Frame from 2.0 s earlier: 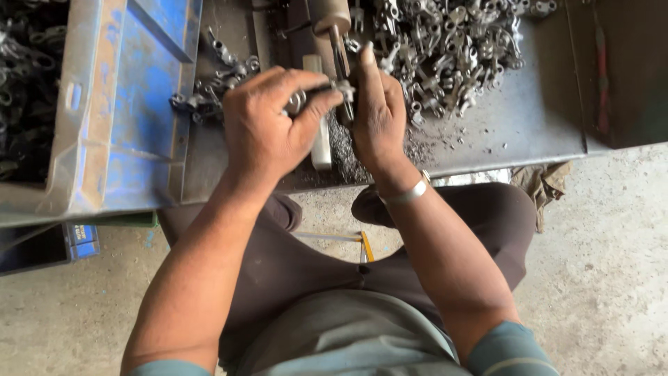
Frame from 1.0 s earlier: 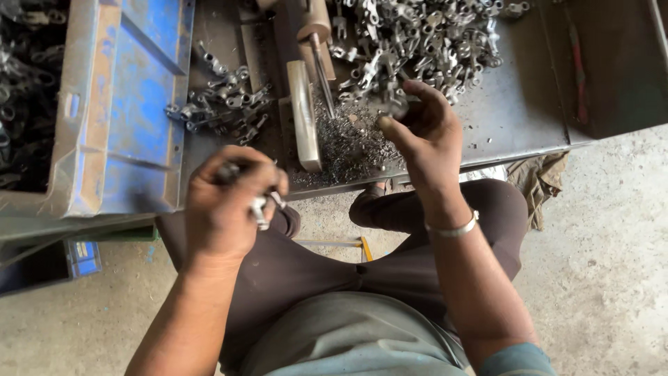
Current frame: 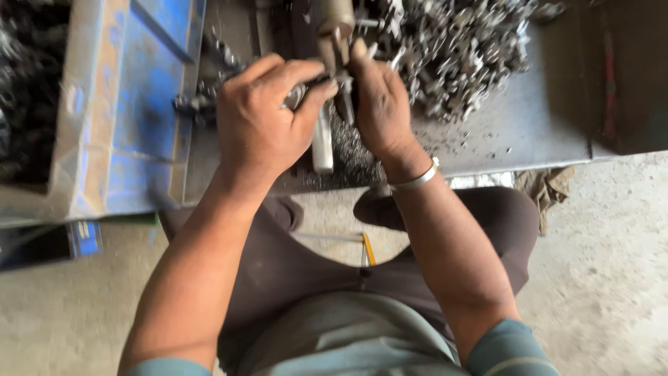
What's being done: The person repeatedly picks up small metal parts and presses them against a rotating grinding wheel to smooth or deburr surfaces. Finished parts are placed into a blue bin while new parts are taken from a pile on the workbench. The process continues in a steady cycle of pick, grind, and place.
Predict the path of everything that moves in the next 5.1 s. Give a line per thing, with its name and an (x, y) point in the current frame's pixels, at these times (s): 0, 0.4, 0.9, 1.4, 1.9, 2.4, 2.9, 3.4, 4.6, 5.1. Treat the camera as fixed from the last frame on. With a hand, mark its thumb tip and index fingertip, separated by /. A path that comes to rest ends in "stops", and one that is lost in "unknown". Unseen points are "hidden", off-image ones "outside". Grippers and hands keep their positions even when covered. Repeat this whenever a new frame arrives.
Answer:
small metal rocker arm: (342, 82) (349, 159) (307, 201) (295, 194) hidden hidden hidden hidden hidden hidden
small metal rocker arm: hidden hidden hidden (428, 114) (364, 151) (353, 117) (344, 116) (341, 96) hidden hidden
small metal rocker arm: hidden hidden hidden hidden hidden hidden hidden hidden (361, 200) (349, 122)
left hand: (335, 87)/(319, 70) (340, 165)/(330, 144) (315, 219)/(317, 188) (304, 207)/(297, 177) (62, 75)/(12, 27) (338, 138)/(325, 104) (335, 125)/(323, 102) (330, 97)/(323, 79) (346, 207)/(364, 187) (346, 139)/(330, 116)
right hand: (366, 49)/(339, 84) (363, 116)/(349, 163) (416, 115)/(428, 91) (414, 117)/(426, 102) (377, 160)/(387, 120) (370, 120)/(374, 87) (373, 82)/(355, 128) (363, 48)/(338, 99) (366, 212)/(369, 129) (381, 86)/(353, 125)

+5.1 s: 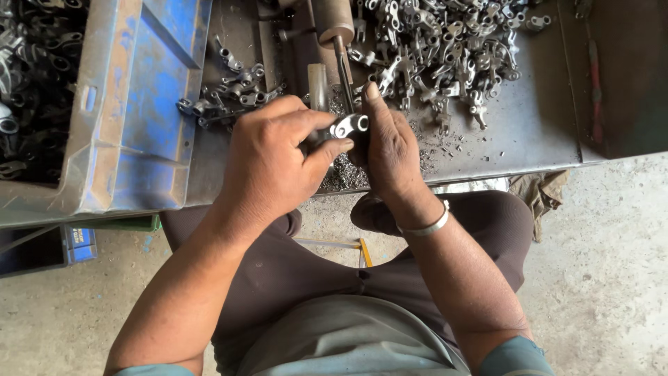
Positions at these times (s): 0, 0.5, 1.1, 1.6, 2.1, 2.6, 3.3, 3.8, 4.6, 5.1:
small metal rocker arm: (349, 125) (346, 129) (342, 101) (311, 145) (281, 173) hidden hidden hidden hidden hidden
small metal rocker arm: hidden hidden hidden hidden hidden (376, 162) (350, 109) (343, 89) (289, 185) hidden
small metal rocker arm: hidden hidden hidden hidden hidden hidden hidden hidden (427, 114) (365, 125)
left hand: (346, 141)/(330, 119) (335, 134)/(325, 113) (336, 108)/(329, 92) (307, 161)/(303, 125) (271, 150)/(295, 171) (357, 182)/(350, 158) (341, 116)/(328, 100) (340, 97)/(332, 79) (281, 176)/(273, 166) (347, 139)/(339, 112)
right hand: (379, 91)/(352, 130) (378, 105)/(358, 144) (366, 77)/(344, 115) (417, 114)/(447, 93) unknown

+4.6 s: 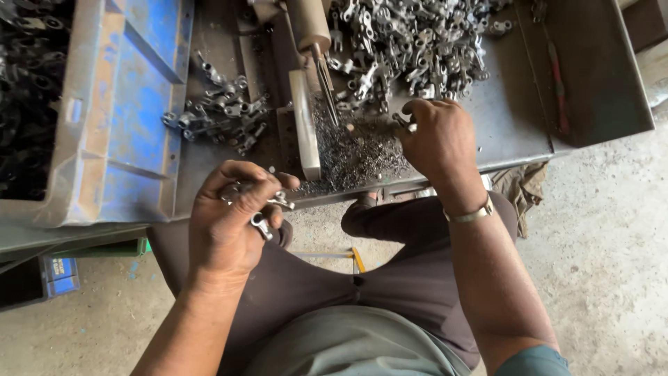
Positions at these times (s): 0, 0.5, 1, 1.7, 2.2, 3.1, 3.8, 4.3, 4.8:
small metal rocker arm: (405, 122) (345, 135) (332, 129) (317, 96) (255, 183) hidden hidden hidden hidden
small metal rocker arm: (453, 110) (453, 110) (453, 110) (453, 110) (449, 120) (328, 125) (321, 107) hidden hidden
bunch of metal rocker arms: hidden hidden hidden hidden hidden hidden (445, 64) (436, 59) (379, 99)
left hand: (265, 190)/(257, 181) (328, 149)/(318, 123) (323, 138)/(307, 125) (314, 107)/(305, 91) (229, 188)/(234, 169) (320, 131)/(304, 113) (313, 118)/(303, 101) unknown
right hand: (401, 126)/(408, 115) (355, 141)/(369, 87) (353, 98)/(341, 144) (336, 74)/(314, 107) (450, 126)/(461, 114) (352, 92)/(335, 138) (335, 73)/(321, 124) (411, 89)/(454, 29) (436, 106)/(454, 78)

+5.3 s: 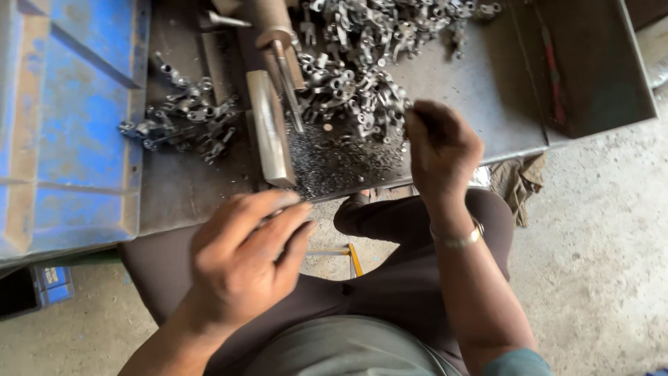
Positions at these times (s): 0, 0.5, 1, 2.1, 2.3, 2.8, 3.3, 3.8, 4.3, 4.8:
small metal rocker arm: (415, 117) (308, 136) (297, 115) (284, 242) (222, 237) hidden hidden hidden hidden hidden
small metal rocker arm: hidden hidden hidden (358, 85) (383, 98) (320, 163) (300, 122) (290, 93) (216, 213) hidden
small metal rocker arm: hidden hidden hidden hidden hidden hidden hidden hidden (405, 114) (372, 214)
left hand: (310, 220)/(304, 203) (298, 148)/(282, 127) (290, 124)/(271, 105) (261, 240)/(281, 226) (211, 206)/(239, 204) (306, 191)/(299, 158) (292, 134)/(272, 116) (280, 96)/(265, 82) (206, 194)/(207, 184) (344, 230)/(333, 198)
right hand: (406, 115)/(410, 105) (337, 115)/(334, 122) (322, 81)/(308, 127) (371, 98)/(358, 86) (378, 98)/(382, 84) (319, 173)/(335, 128) (323, 86)/(316, 134) (310, 61)/(292, 104) (398, 126)/(414, 105) (365, 223)/(387, 168)

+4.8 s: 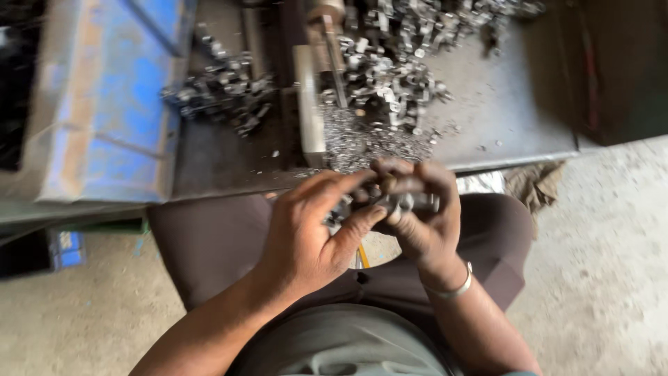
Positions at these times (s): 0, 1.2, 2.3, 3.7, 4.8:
small metal rocker arm: (402, 201) (340, 109) (268, 210) hidden hidden
small metal rocker arm: hidden hidden (395, 105) (361, 141) (331, 80)
left hand: (374, 213)/(366, 180) (331, 114)/(315, 95) (259, 179)/(260, 182) (322, 168)/(313, 136) (326, 93)/(310, 69)
right hand: (391, 210)/(420, 157) (373, 70)/(353, 124) (382, 108)/(397, 90) (378, 141)/(387, 109) (357, 36)/(330, 82)

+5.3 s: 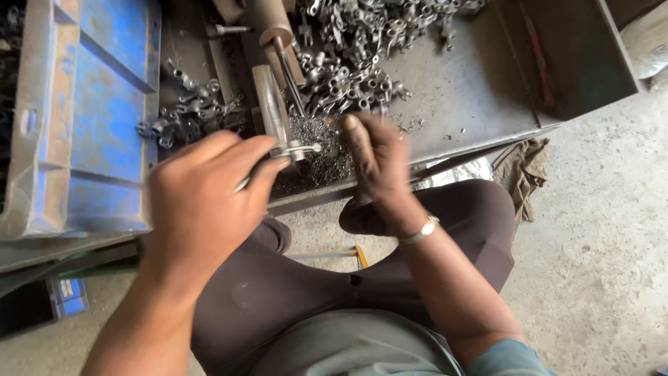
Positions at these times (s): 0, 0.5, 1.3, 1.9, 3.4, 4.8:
small metal rocker arm: hidden (385, 116) (309, 139) (298, 109) (247, 211) hidden
small metal rocker arm: hidden hidden hidden hidden (382, 107) (311, 119)
left hand: (273, 156)/(258, 137) (135, 132)/(96, 106) (287, 151)/(276, 129) (292, 116)/(272, 98) (263, 213)/(253, 187) (297, 129)/(280, 112)
right hand: (345, 111)/(347, 122) (398, 129)/(396, 121) (334, 147)/(343, 121) (329, 84)/(314, 127) (371, 112)/(380, 98) (327, 121)/(335, 102)

